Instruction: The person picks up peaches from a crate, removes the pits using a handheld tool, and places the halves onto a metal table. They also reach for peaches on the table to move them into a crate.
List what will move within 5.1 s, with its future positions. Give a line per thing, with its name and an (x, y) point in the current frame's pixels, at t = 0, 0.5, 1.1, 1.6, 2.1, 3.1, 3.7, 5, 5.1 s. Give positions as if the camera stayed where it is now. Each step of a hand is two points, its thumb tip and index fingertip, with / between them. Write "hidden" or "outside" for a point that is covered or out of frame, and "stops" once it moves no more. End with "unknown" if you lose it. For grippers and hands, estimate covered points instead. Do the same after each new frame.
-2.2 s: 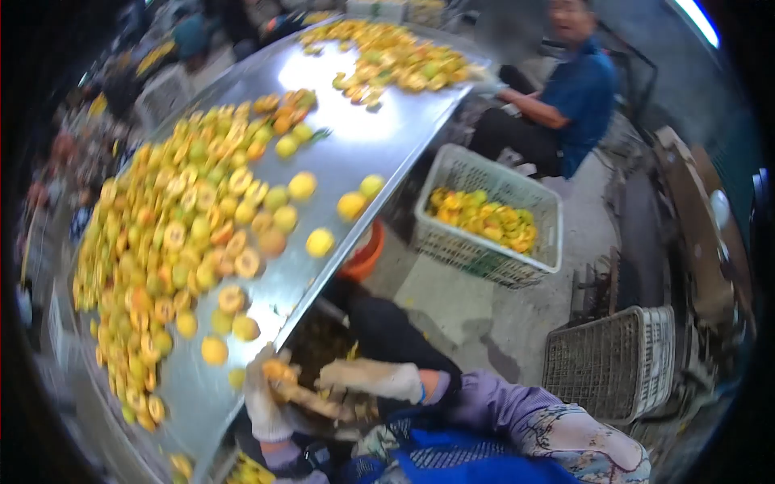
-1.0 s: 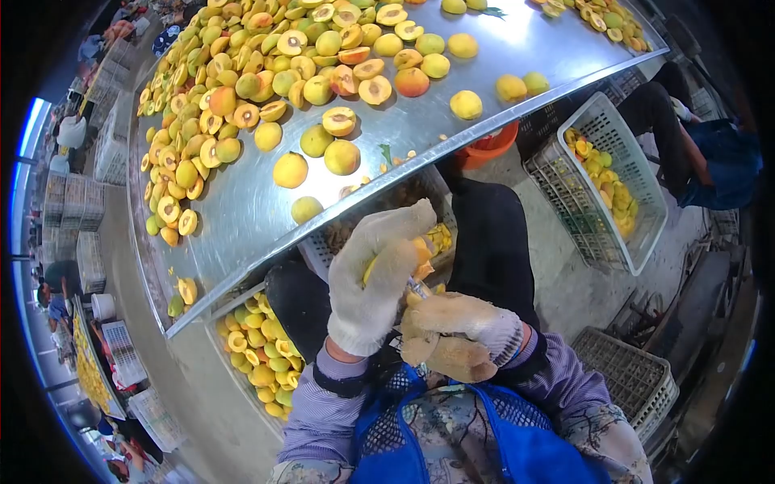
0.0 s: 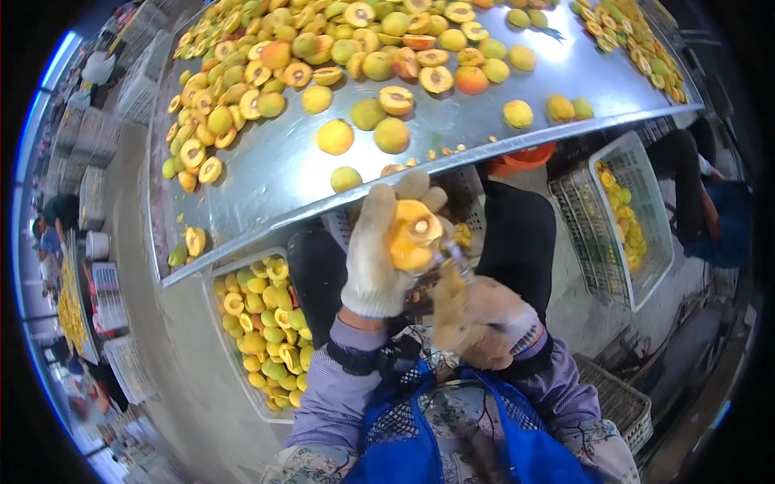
metal pitting tool: (454, 255) (421, 271) (373, 280) (356, 286) (343, 297) (335, 309) (342, 305) (338, 314) (332, 316)
yellow-orange peach half: (412, 235) (259, 302) hidden hidden hidden hidden hidden hidden hidden
left hand: (375, 190)/(416, 181) (253, 287)/(251, 274) (252, 377)/(257, 378) (246, 412)/(243, 417) (263, 394)/(255, 393) (305, 400)/(296, 401) (294, 396)/(276, 387) (315, 358)/(296, 344) (314, 357)/(297, 343)
right hand: (451, 298)/(428, 310) (426, 286)/(420, 305) (383, 304)/(384, 308) (365, 303)/(371, 312) (355, 321)/(361, 325) (346, 330)/(353, 333) (350, 327)/(359, 330) (342, 333)/(355, 337) (338, 334)/(352, 339)

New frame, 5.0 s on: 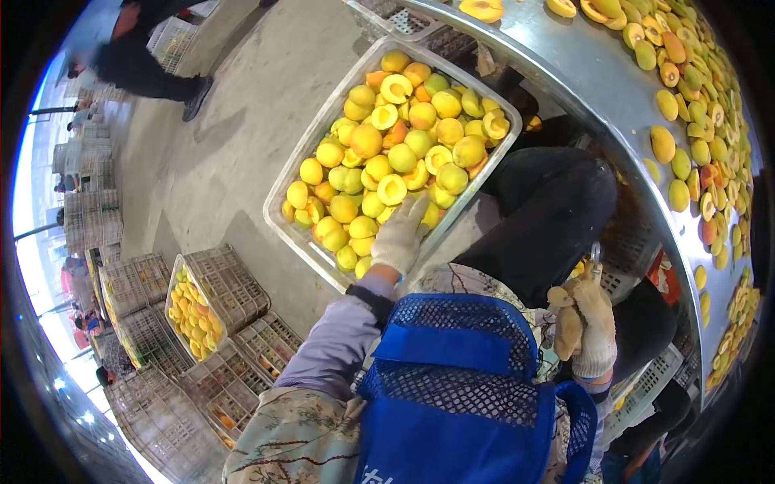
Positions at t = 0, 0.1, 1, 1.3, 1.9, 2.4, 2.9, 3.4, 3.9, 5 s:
metal pitting tool: (595, 260) (590, 256) (618, 266) (668, 309) (686, 335) (667, 317) (682, 317) (693, 326) (690, 323) (683, 352)
yellow peach half: hidden hidden hidden hidden hidden hidden (677, 296) (698, 281) (712, 309) (719, 349)
left hand: (426, 230)/(423, 196) (427, 228)/(424, 196) (403, 158)/(388, 133) (518, 129)/(505, 92) (646, 260)/(629, 246) (609, 223)/(605, 201) (667, 305)/(683, 288) (706, 297)/(701, 268) (743, 280)/(717, 274) (732, 342)/(723, 332)
right hand: (584, 280)/(568, 288) (583, 278)/(567, 288) (605, 287)/(584, 304) (659, 312)/(638, 313) (682, 343)/(666, 336) (667, 324)/(653, 315) (675, 323)/(670, 309) (688, 333)/(684, 318) (677, 348)/(678, 330) (683, 359)/(665, 363)

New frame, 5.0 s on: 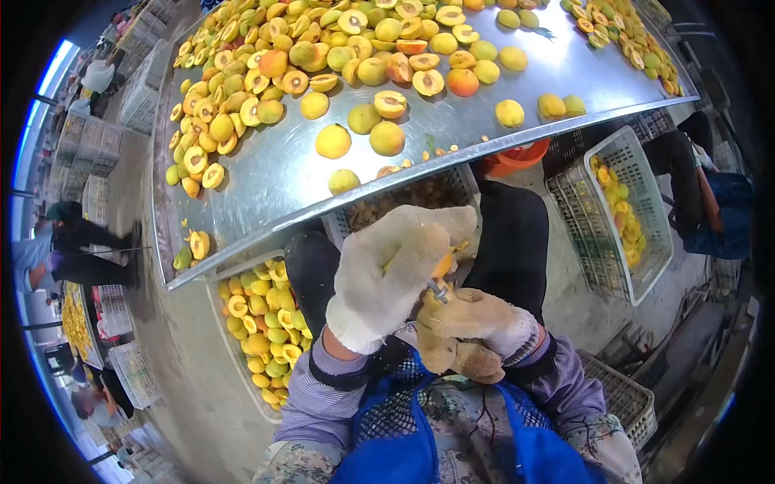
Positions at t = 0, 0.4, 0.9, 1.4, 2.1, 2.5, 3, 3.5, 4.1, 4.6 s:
metal pitting tool: (438, 289) (453, 294) (449, 274) (465, 280) (464, 242) (478, 248) (406, 252) (383, 240) (389, 267) (369, 274)
yellow peach half: (436, 260) (445, 252) (454, 244) (444, 239) (467, 220) (414, 202) (271, 259) (343, 255) (264, 396) hidden
peach pit with flesh: hidden hidden hidden hidden (450, 235) (461, 236) (404, 235) (384, 222) (382, 255) (360, 263)
left hand: (435, 232)/(451, 216) (462, 231)/(462, 210) (467, 214)/(468, 206) (482, 233)/(499, 217) (445, 160)/(489, 181) (381, 163)/(431, 163) (242, 255)/(268, 222) (327, 255)/(332, 215) (271, 391)/(264, 389) (275, 415)/(265, 417)
right hand: (429, 306)/(416, 328) (454, 312)/(434, 333) (453, 298)/(434, 317) (476, 282)/(471, 321) (484, 259)/(461, 288) (487, 288)/(464, 300) (398, 284)/(393, 299) (362, 270)/(367, 263) (387, 283)/(391, 293) (367, 290)/(375, 297)

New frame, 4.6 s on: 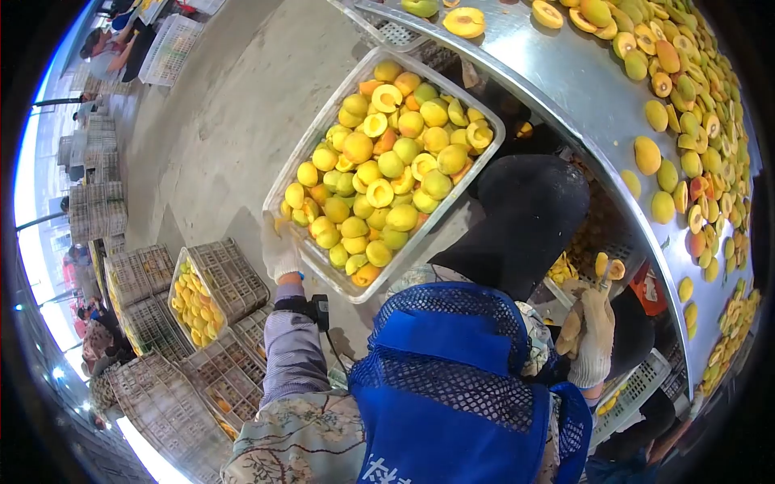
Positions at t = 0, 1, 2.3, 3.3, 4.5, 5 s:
metal pitting tool: (604, 281) (609, 311) (658, 319) (650, 360) (656, 316) (655, 310)
large yellow peach half: (647, 155) (647, 155) (682, 314) (688, 351) (702, 182) (702, 182)
greenish-yellow peach half: (630, 184) (630, 184) (630, 184) (630, 184) (657, 190) (674, 303)
left hand: (288, 225)/(272, 214) (637, 309)/(645, 283) (707, 314)/(693, 290) (690, 356)/(694, 337) (665, 194)/(662, 173) (711, 279)/(680, 297)
right hand: (593, 289)/(575, 291) (597, 309)/(582, 312) (634, 342)/(656, 327) (648, 373)/(629, 369) (647, 335)/(634, 337) (632, 336)/(649, 320)

